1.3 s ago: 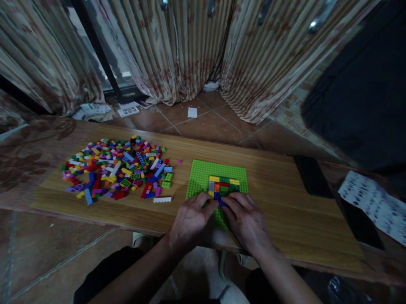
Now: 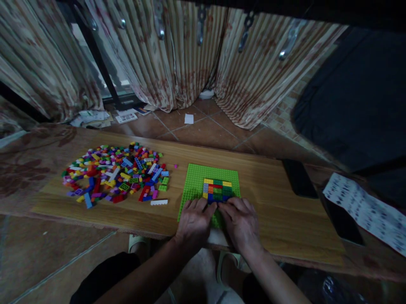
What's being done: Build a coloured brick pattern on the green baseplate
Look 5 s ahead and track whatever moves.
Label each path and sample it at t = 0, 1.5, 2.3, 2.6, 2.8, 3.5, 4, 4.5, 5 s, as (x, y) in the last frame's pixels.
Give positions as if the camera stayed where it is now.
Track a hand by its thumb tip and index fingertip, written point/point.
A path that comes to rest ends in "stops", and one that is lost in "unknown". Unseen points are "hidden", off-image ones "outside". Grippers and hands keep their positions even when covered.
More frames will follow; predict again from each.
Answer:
small lime green brick: (165, 181) (165, 181) (165, 181) (165, 181) (163, 183) hidden hidden (170, 175) (221, 181)
left hand: (211, 212)/(216, 204) (188, 195)/(188, 183) (189, 220)/(194, 213) (196, 235)/(196, 229) (195, 232)/(194, 226) (174, 223)/(183, 217) (179, 224)/(187, 220) (171, 211)/(179, 210) (183, 193)/(187, 186)
right hand: (221, 206)/(219, 208) (239, 187)/(238, 182) (190, 187)/(194, 181) (165, 188)/(168, 182) (161, 189)/(165, 182) (158, 181)/(161, 182) (166, 187)/(160, 180) (170, 184)/(176, 177) (223, 185)/(224, 178)

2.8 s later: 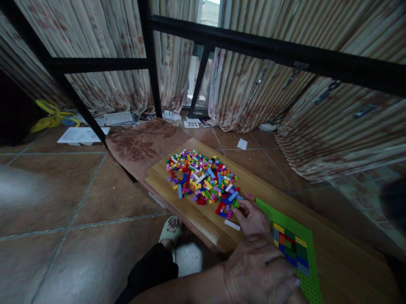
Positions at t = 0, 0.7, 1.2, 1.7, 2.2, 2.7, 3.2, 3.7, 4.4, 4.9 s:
small lime green brick: (237, 203) hidden hidden (258, 205) (309, 239) (290, 240) (294, 244) hidden hidden (287, 244)
left hand: (303, 288)/(288, 277) (293, 268)/(287, 262) (297, 272)/(292, 269) (283, 250)/(281, 251) (268, 229)/(272, 224) (277, 239)/(283, 234) (277, 239)/(283, 234) (288, 255)/(292, 240) (287, 249)/(288, 240) (286, 247)/(287, 239)
right hand: (235, 209)/(236, 203) (233, 200)/(232, 202) (239, 209)/(232, 199) (255, 213)/(255, 207) (311, 245)/(308, 235) (292, 245)/(288, 236) (301, 246)/(295, 240) (303, 249)/(291, 245) (305, 252)/(288, 248) (328, 255)/(308, 246)

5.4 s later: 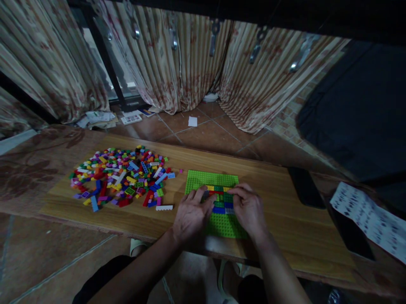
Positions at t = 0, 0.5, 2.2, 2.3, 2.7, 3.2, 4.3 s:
lime green brick: (160, 193) (160, 193) (160, 194) (161, 195) (166, 199) (173, 205) (165, 193)
left hand: (212, 205)/(215, 196) (203, 199)/(207, 188) (176, 212)/(176, 224) (175, 209)/(175, 221) (181, 204)/(181, 217) (238, 267)/(224, 257) (223, 252)/(213, 248)
right hand: (238, 195)/(226, 195) (243, 192)/(234, 190) (162, 198)/(157, 193) unknown

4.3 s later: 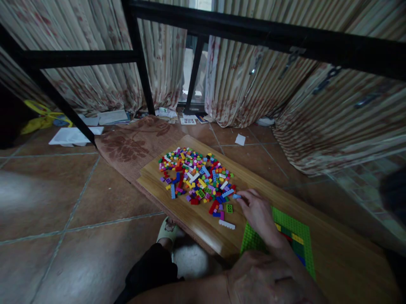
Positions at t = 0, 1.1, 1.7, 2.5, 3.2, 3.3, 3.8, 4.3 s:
short light blue brick: (237, 197) (239, 208) (298, 226) (292, 241) (293, 241) (296, 241) stops
left hand: outside/(291, 301) outside outside (296, 271)/(290, 275) (294, 270)/(289, 273) (294, 270)/(289, 273) (282, 255)/(284, 240) (279, 257)/(285, 238)
right hand: (239, 198)/(236, 196) (239, 213)/(234, 206) (295, 229)/(291, 221) (295, 249)/(290, 240) (294, 246)/(289, 239) stops

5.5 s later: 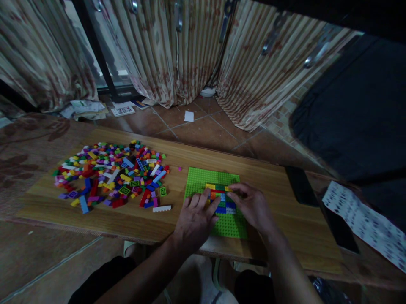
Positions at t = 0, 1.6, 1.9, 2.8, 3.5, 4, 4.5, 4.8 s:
long light blue brick: (159, 177) (159, 177) (159, 177) (159, 177) (159, 177) (158, 176) (166, 175) (199, 181)
long white brick: (162, 209) (162, 209) (162, 209) (151, 198) stops
left hand: (216, 218)/(220, 199) (204, 202)/(208, 187) (193, 193)/(197, 179) (184, 169)/(187, 163) (185, 194)/(193, 187) (176, 221)/(185, 218) (159, 208)/(172, 207) (180, 185)/(187, 177)
right hand: (228, 194)/(227, 190) (245, 193)/(239, 193) (241, 191)/(236, 192) (252, 189)/(248, 189) (251, 185)/(250, 185) (165, 177)/(161, 174) (162, 179)/(159, 179) (200, 186)/(200, 184)

